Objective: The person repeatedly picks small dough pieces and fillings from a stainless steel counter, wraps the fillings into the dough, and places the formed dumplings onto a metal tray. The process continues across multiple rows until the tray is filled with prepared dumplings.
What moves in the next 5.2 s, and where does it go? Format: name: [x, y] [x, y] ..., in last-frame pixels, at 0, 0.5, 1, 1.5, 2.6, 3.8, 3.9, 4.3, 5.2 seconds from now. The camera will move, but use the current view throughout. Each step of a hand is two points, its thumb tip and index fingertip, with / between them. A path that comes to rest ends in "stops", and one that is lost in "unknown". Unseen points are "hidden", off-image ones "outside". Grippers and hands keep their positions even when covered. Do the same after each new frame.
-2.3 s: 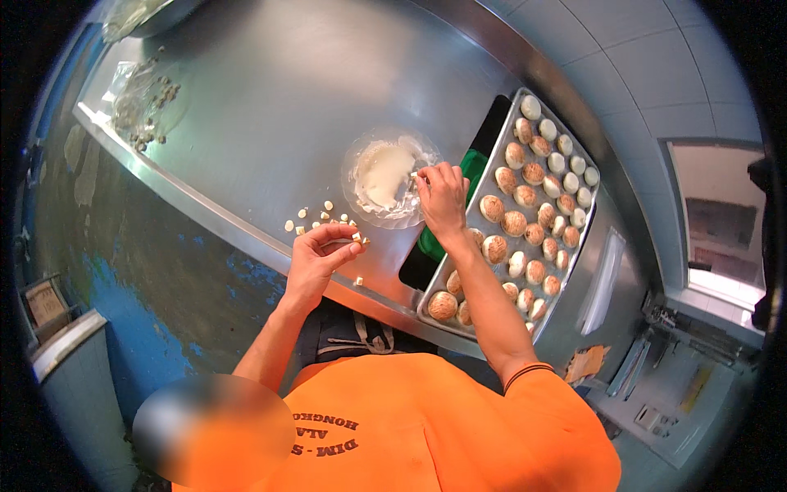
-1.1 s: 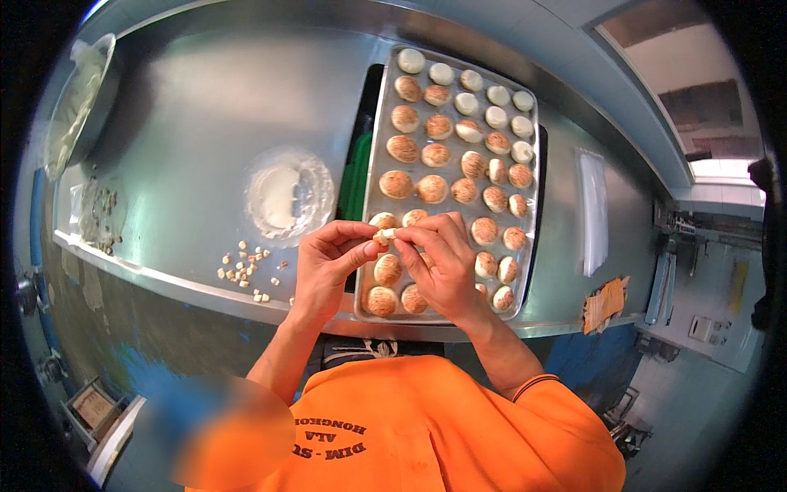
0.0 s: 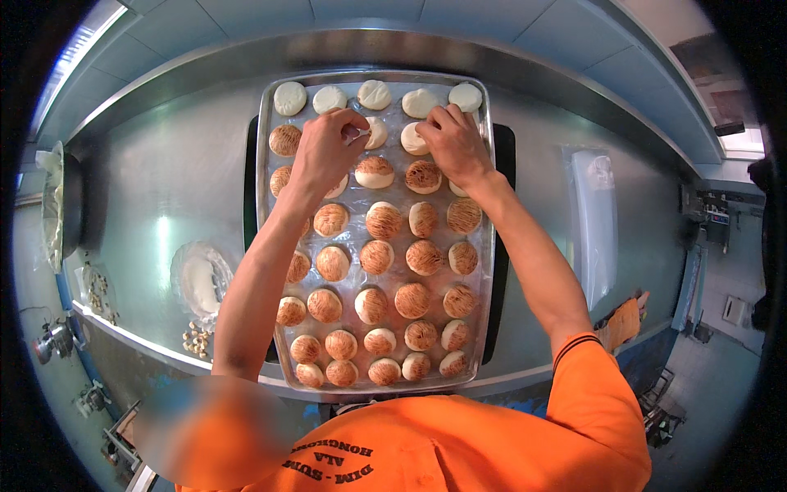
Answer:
left hand: [364, 137]/[361, 124] [369, 136]/[364, 120] [376, 139]/[367, 110] [379, 142]/[371, 115] [280, 335]/[279, 335] [195, 345]/[188, 338] [194, 348]/[190, 340] [198, 349]/[195, 342] [198, 351]/[197, 345]
right hand: [427, 137]/[424, 134] [438, 142]/[441, 132] [409, 149]/[417, 110] [405, 149]/[423, 129] [328, 311]/[329, 303] [224, 305]/[221, 301] [242, 289]/[239, 285] [259, 276]/[257, 274] [245, 275]/[247, 269]

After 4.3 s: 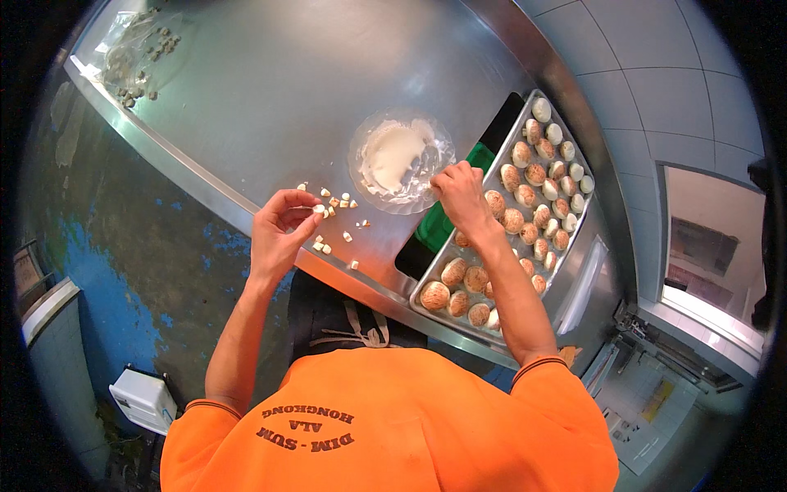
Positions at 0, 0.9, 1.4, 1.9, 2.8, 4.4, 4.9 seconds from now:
small white dough stem: [320, 210] [322, 213] [329, 211] [396, 211] [535, 265] hidden hidden
small white dough stem: hidden [420, 176] [424, 156] [436, 189] [547, 271] [575, 202] [581, 210]
left hand: [318, 215]/[315, 203] [319, 217]/[314, 208] [323, 213]/[322, 203] [393, 219]/[392, 202] [532, 268]/[533, 255] [578, 180]/[585, 171] [568, 188]/[586, 179]
right hand: [436, 188]/[435, 185] [420, 178]/[424, 174] [425, 156]/[426, 153] [441, 192]/[437, 189] [545, 280]/[554, 273] [571, 211]/[581, 207] [576, 207]/[586, 197]

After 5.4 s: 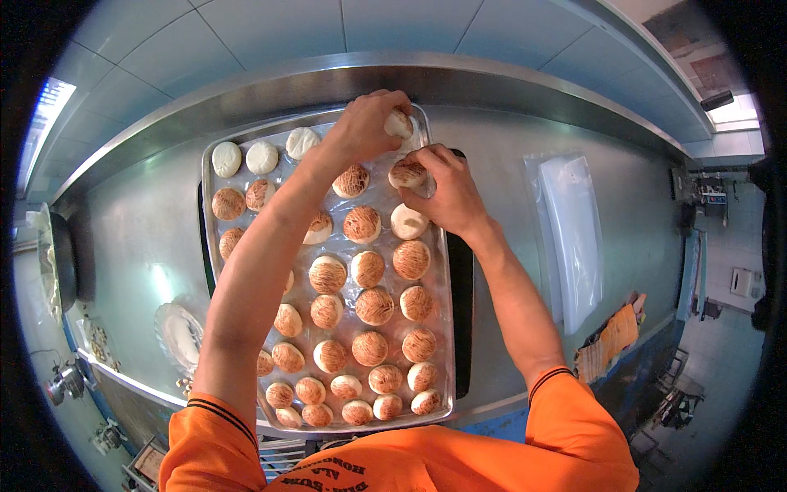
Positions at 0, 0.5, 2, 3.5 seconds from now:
round bun with brown top: [409, 220] [409, 220] [411, 218] [241, 368]
left hand: [397, 139]/[406, 108] [397, 147]/[407, 117] [239, 394]/[238, 386] [193, 392]/[187, 384]
right hand: [401, 193]/[407, 166] [407, 196]/[413, 168] [424, 220]/[431, 179] [192, 371]/[192, 370]

